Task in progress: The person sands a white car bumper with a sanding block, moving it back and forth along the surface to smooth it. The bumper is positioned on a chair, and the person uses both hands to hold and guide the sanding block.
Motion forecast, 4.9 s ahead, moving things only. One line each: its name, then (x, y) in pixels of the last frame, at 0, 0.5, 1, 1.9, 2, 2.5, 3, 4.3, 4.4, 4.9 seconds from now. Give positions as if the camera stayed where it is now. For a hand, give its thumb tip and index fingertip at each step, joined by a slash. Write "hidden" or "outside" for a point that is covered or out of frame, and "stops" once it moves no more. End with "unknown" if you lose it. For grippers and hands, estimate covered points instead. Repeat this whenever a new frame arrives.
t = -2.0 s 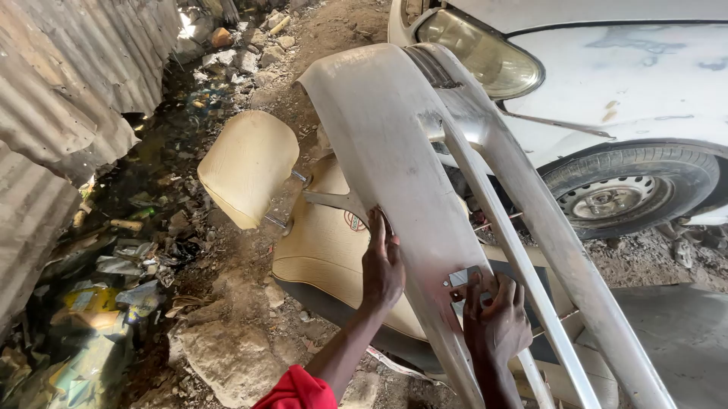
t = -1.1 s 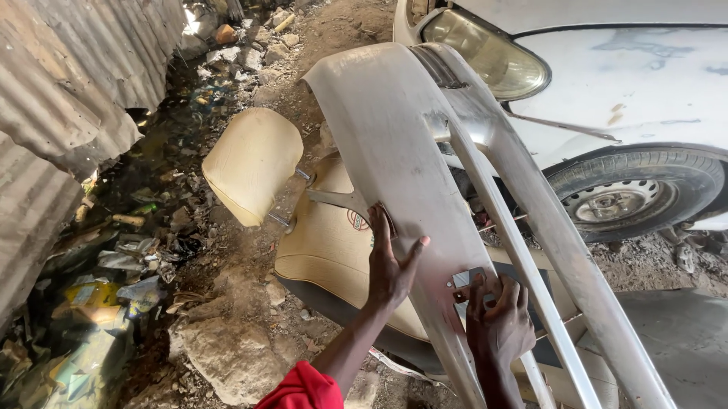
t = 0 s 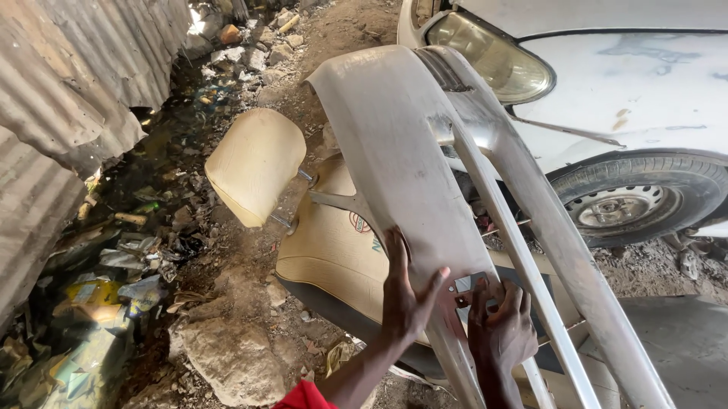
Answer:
small reddish-brown sanding pad: (400, 242) (400, 242) (398, 236) (392, 231) (386, 223) (392, 226) (387, 217) (398, 243) (396, 238) (391, 230)
left hand: (444, 268)/(394, 229) (448, 274)/(393, 233) (445, 262)/(389, 224) (441, 263)/(387, 220) (436, 249)/(378, 211) (445, 258)/(383, 214) (441, 253)/(380, 207) (428, 268)/(396, 236) (425, 258)/(392, 229) (422, 246)/(386, 219)

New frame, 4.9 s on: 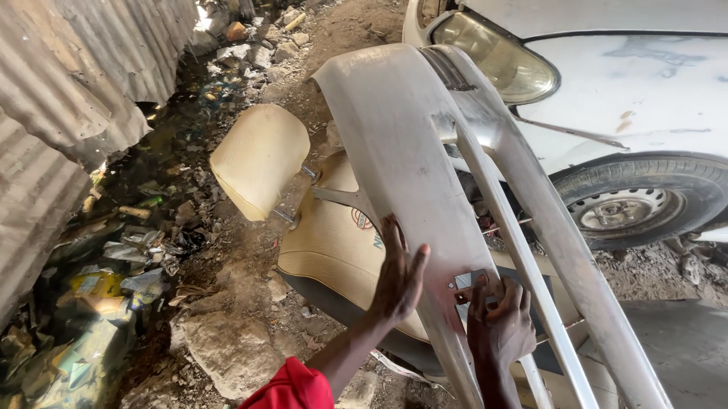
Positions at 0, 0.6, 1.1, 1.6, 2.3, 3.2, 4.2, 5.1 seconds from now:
small reddish-brown sanding pad: (394, 228) (383, 204) (386, 205) (385, 210) (407, 242) (416, 243) (401, 233) (402, 236)
left hand: (425, 245)/(389, 217) (412, 221)/(377, 193) (417, 223)/(383, 197) (417, 227)/(384, 206) (443, 265)/(407, 237) (456, 278)/(419, 240) (443, 257)/(401, 227) (438, 260)/(402, 231)

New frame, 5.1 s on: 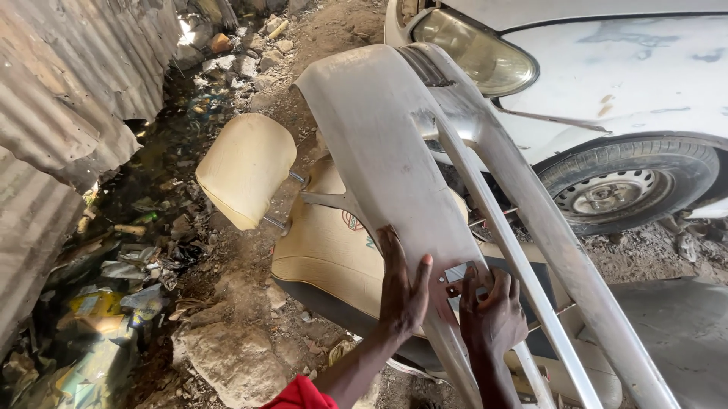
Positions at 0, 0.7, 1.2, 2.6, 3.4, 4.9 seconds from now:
small reddish-brown sanding pad: (389, 235) (365, 203) (366, 201) (369, 204) (390, 243) (411, 242)
left hand: (425, 256)/(389, 230) (399, 218)/(364, 198) (399, 216)/(365, 195) (409, 228)/(369, 196) (434, 265)/(389, 237) (453, 269)/(414, 240)

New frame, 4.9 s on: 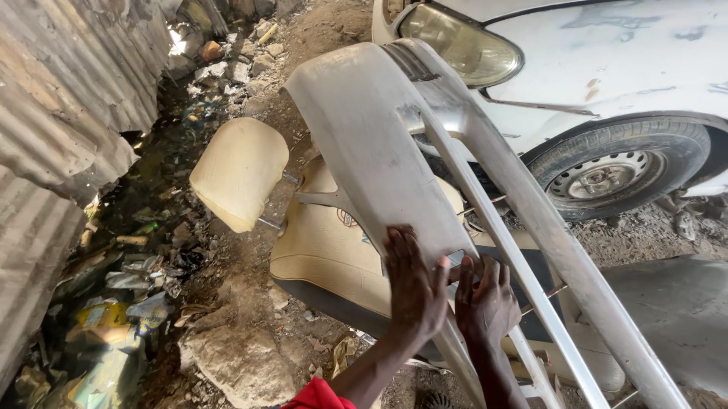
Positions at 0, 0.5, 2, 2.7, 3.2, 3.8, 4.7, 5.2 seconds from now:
small reddish-brown sanding pad: (400, 234) (401, 232) (424, 245) (418, 237) (409, 233) (410, 235) (391, 209) (361, 208)
left hand: (443, 258)/(404, 232) (433, 273)/(409, 235) (438, 304)/(436, 251) (420, 306)/(424, 241) (436, 273)/(413, 237) (441, 275)/(414, 235) (408, 231)/(389, 202) (361, 230)/(347, 201)

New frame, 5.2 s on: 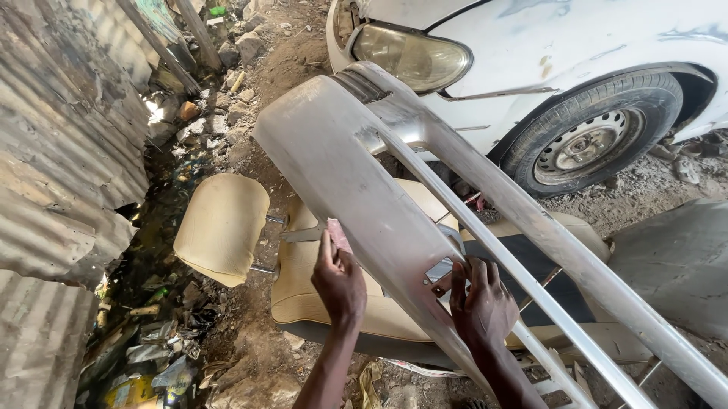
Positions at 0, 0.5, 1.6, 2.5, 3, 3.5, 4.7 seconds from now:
small reddish-brown sanding pad: (338, 235) (389, 229) (392, 246) (397, 245) (397, 248) (396, 253) (398, 256)
left hand: (342, 256)/(323, 231) (383, 277)/(393, 240) (414, 259)/(381, 240) (413, 263)/(399, 236) (411, 261)/(392, 239) (421, 283)/(393, 252) (427, 293)/(396, 254)

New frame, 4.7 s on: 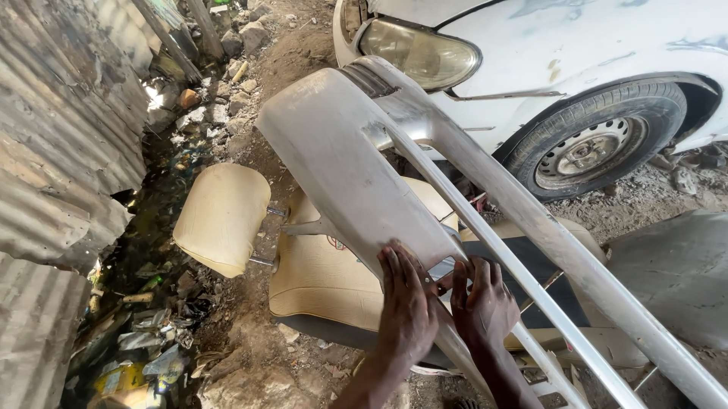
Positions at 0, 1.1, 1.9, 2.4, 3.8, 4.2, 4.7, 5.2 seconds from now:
small reddish-brown sanding pad: (402, 253) (372, 220) (387, 247) (383, 245) (358, 227) (386, 248) (395, 251) (394, 249)
left hand: (429, 292)/(399, 252) (408, 245)/(373, 219) (427, 277)/(390, 247) (420, 268)/(381, 241) (394, 243)/(358, 221) (427, 274)/(391, 246) (429, 292)/(402, 252) (424, 309)/(401, 248)

